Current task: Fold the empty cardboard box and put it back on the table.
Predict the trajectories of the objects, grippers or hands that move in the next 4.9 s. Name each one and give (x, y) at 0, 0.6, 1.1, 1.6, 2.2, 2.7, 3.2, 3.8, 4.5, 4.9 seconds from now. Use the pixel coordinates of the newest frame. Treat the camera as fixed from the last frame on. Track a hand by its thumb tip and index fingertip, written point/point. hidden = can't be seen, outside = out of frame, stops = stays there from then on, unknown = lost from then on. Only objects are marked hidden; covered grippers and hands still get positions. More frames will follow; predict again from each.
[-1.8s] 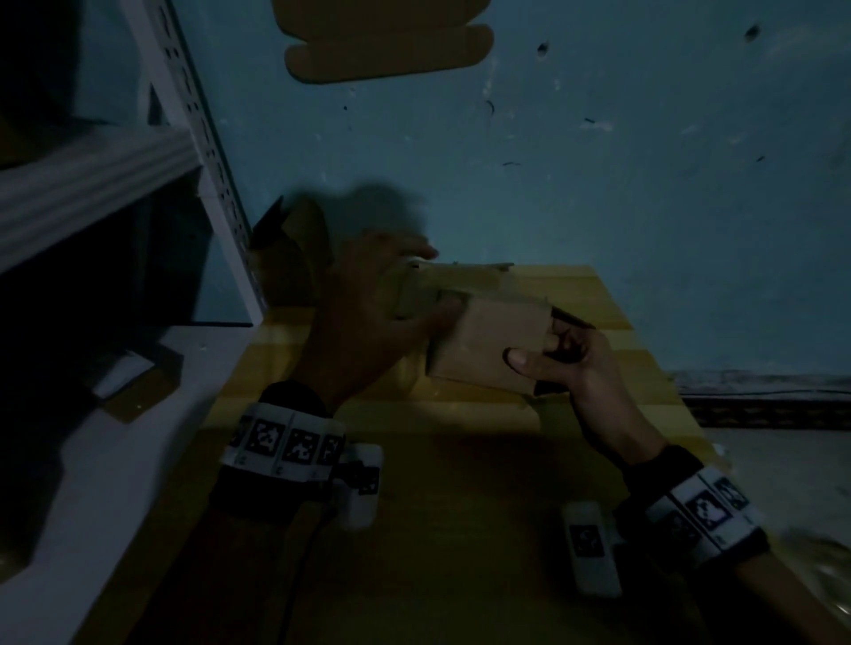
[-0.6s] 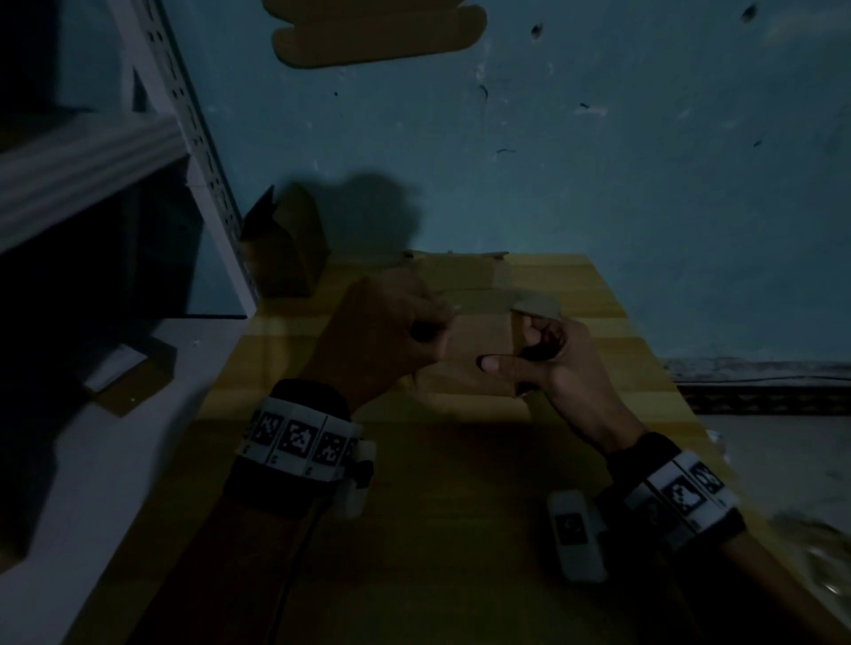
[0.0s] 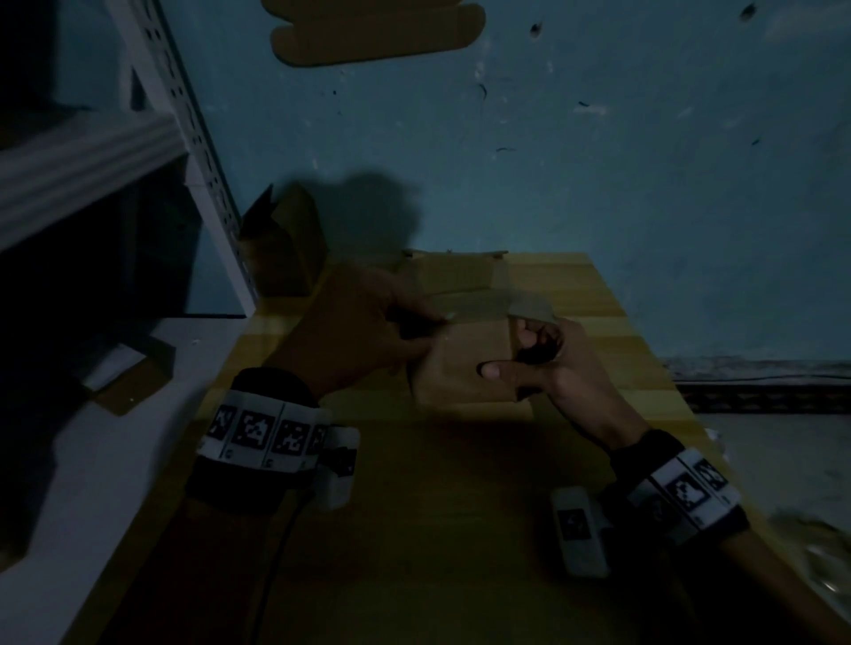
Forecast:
small brown cardboard box: (475, 348) (476, 344) (478, 345) (479, 344) (481, 342) (482, 343) (487, 326) (498, 297) (491, 308) (504, 298)
left hand: (442, 340)/(443, 308) (451, 324)/(445, 323) (447, 342)/(442, 309) (460, 322)/(452, 305) (459, 315)/(452, 308) (451, 303)/(438, 302) (428, 305)/(428, 300) (440, 319)/(427, 309) (428, 307)/(416, 305) (435, 313)/(426, 309)
right hand: (487, 368)/(489, 342) (487, 360)/(484, 324) (490, 362)/(488, 324) (490, 359)/(487, 324) (492, 352)/(488, 321) (492, 356)/(489, 327) (490, 369)/(494, 319) (486, 377)/(500, 341) (492, 347)/(493, 339) (517, 320)/(508, 299)

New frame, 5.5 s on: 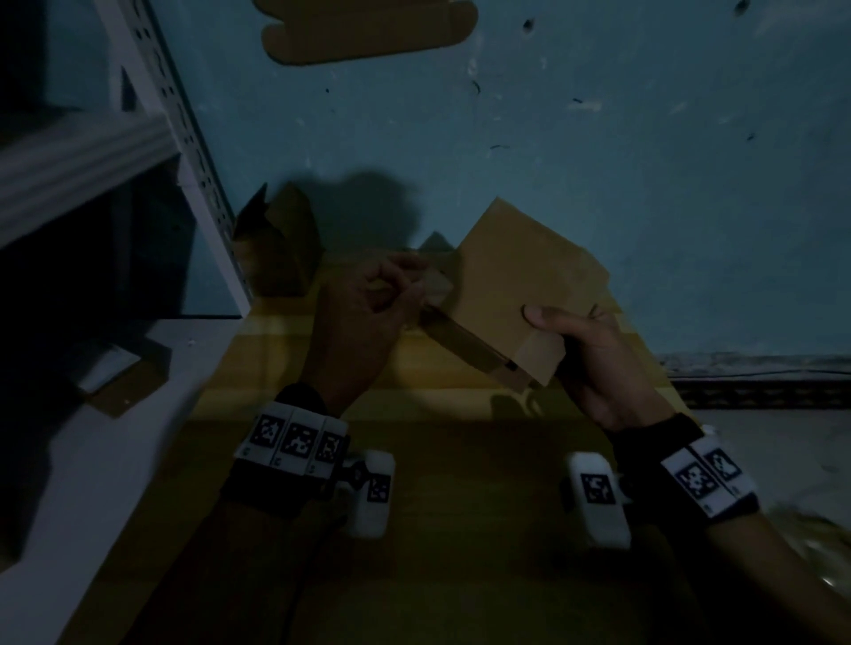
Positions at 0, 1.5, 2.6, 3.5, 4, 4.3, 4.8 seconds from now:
small brown cardboard box: (513, 293) (503, 315) (460, 334) (478, 350) (479, 350) (481, 337) (484, 334)
strip of clear packing tape: hidden hidden (437, 289) (453, 319) (460, 317) (464, 324) (469, 317)
left hand: (420, 289)/(415, 295) (453, 324)/(443, 273) (447, 286)/(440, 304) (458, 321)/(462, 307) (475, 313)/(468, 311) (459, 306)/(474, 285) (463, 286)/(462, 292)
right hand: (528, 313)/(521, 283) (542, 309)/(523, 291) (466, 354)/(488, 272) (476, 366)/(481, 285) (480, 364)/(483, 287) (496, 360)/(498, 279) (483, 385)/(481, 296)

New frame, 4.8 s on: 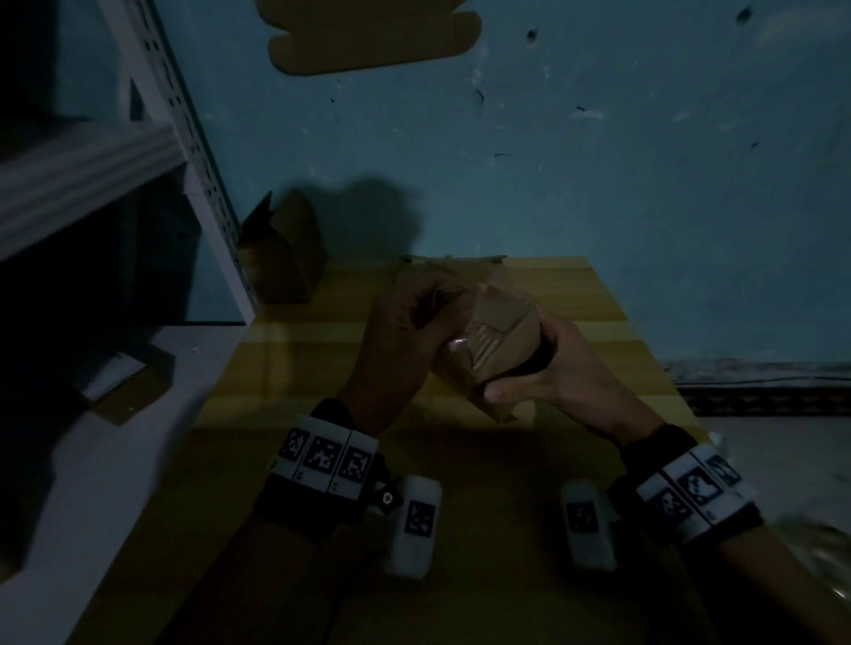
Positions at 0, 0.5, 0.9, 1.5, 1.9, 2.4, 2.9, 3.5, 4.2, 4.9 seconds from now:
small brown cardboard box: (489, 343) (486, 340) (484, 345) (498, 332) (501, 337) (497, 340) (486, 346) (470, 339) (482, 323) (476, 324)
strip of clear packing tape: (475, 326) (477, 313) (470, 314) (483, 289) (492, 292) (490, 297) (471, 308) (412, 297) (421, 308) (388, 298)
left hand: (468, 295)/(467, 301) (457, 292)/(467, 284) (437, 293)/(460, 284) (521, 396)/(476, 262) (498, 351)/(485, 272) (454, 314)/(487, 287) (447, 324)/(478, 309) (379, 291)/(404, 284) (392, 300)/(419, 307) (399, 297)/(377, 312)
right hand: (489, 394)/(486, 305) (490, 380)/(501, 293) (489, 381)/(500, 297) (509, 347)/(509, 296) (507, 348)/(509, 295) (504, 353)/(508, 299) (497, 368)/(503, 300) (506, 373)/(508, 295) (500, 362)/(539, 272) (496, 367)/(530, 282)

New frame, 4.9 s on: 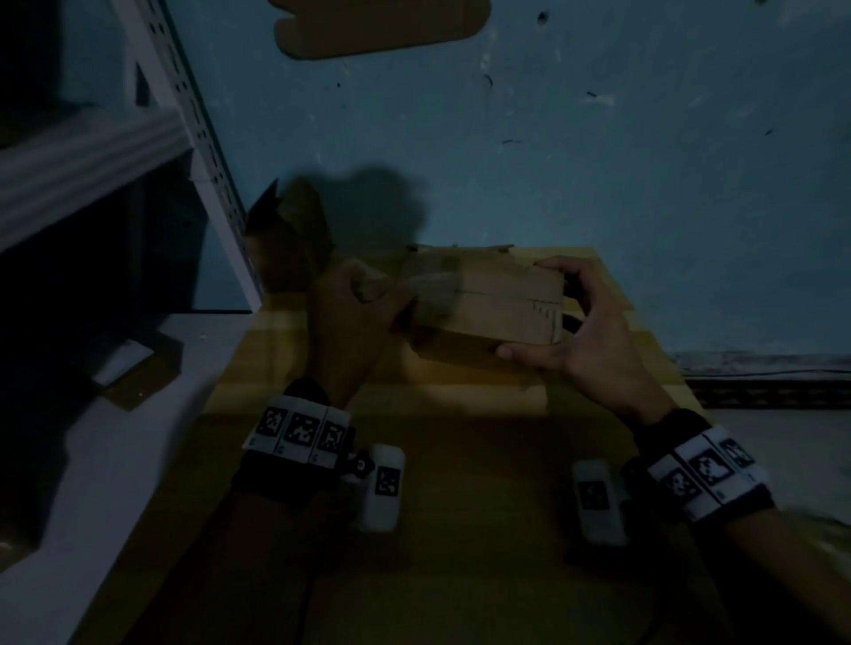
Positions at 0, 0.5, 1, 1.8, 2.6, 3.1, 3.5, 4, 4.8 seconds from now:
small brown cardboard box: (484, 311) (493, 312) (489, 314) (477, 309) (491, 310) (488, 306) (483, 323) (482, 334) (482, 332)
strip of clear packing tape: (396, 285) (378, 278) (370, 279) (386, 270) (423, 282) (405, 268) (416, 265) (411, 271) (438, 261)
left hand: (407, 284)/(385, 298) (364, 272)/(352, 274) (347, 272)/(346, 270) (419, 276)/(368, 248) (450, 287)/(420, 296) (458, 283)/(413, 266) (364, 232)/(382, 225) (409, 273)/(335, 248) (406, 298)/(440, 272)
right hand: (504, 354)/(538, 269) (524, 360)/(544, 273) (510, 365)/(536, 281) (488, 360)/(524, 265) (487, 363)/(518, 276) (483, 361)/(521, 275) (503, 347)/(519, 265) (508, 341)/(508, 275) (505, 337)/(506, 278)

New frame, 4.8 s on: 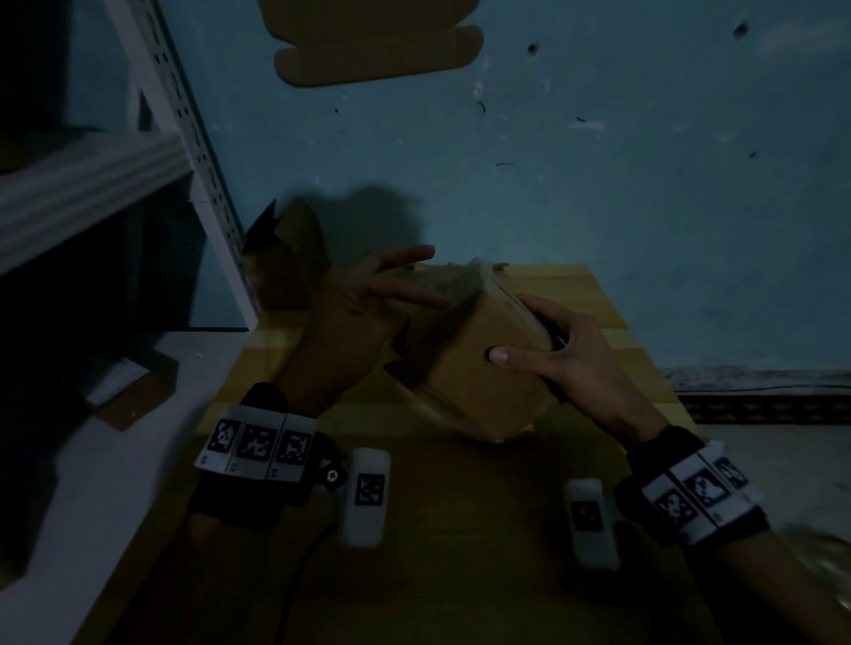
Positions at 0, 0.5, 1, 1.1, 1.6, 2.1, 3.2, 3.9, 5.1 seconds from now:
small brown cardboard box: (476, 352) (474, 350) (473, 350) (472, 350) (468, 353) (467, 354) (480, 340) (475, 347) (484, 337)
strip of clear packing tape: (432, 283) (438, 282) (444, 282) (445, 279) (428, 290) (441, 283) (444, 278) (442, 286) (456, 276)
left hand: (401, 319)/(434, 294) (401, 312)/(431, 277) (414, 300)/(441, 277) (420, 304)/(439, 278) (383, 287)/(410, 316) (441, 306)/(431, 293) (439, 301)/(433, 265) (434, 294)/(434, 300) (449, 283)/(451, 276)
right hand: (499, 358)/(500, 299) (495, 357)/(500, 293) (492, 357)/(501, 292) (490, 360)/(498, 293) (487, 371)/(494, 294) (488, 376)/(497, 303) (488, 356)/(503, 285) (481, 375)/(495, 288) (481, 354)/(499, 281)

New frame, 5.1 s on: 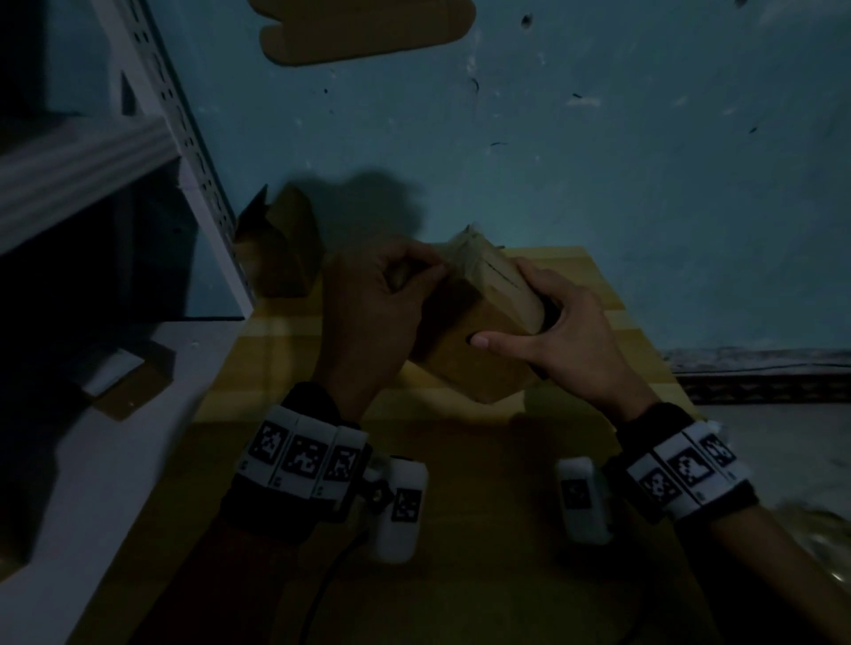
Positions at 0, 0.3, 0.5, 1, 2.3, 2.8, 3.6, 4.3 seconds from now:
strip of clear packing tape: (448, 257) (438, 261) (441, 261) (438, 265) (412, 302) (408, 304) (402, 290) (408, 288)
left hand: (441, 264)/(443, 257) (427, 267)/(428, 271) (431, 267)/(430, 274) (434, 256)/(434, 258) (430, 338)/(403, 295) (438, 338)/(397, 296) (383, 276)/(381, 262) (428, 302)/(412, 292)
right hand: (475, 336)/(493, 263) (465, 340)/(490, 263) (469, 340)/(495, 262) (473, 342)/(502, 256) (467, 375)/(487, 274) (472, 373)/(496, 276) (472, 382)/(485, 281) (472, 389)/(484, 282)

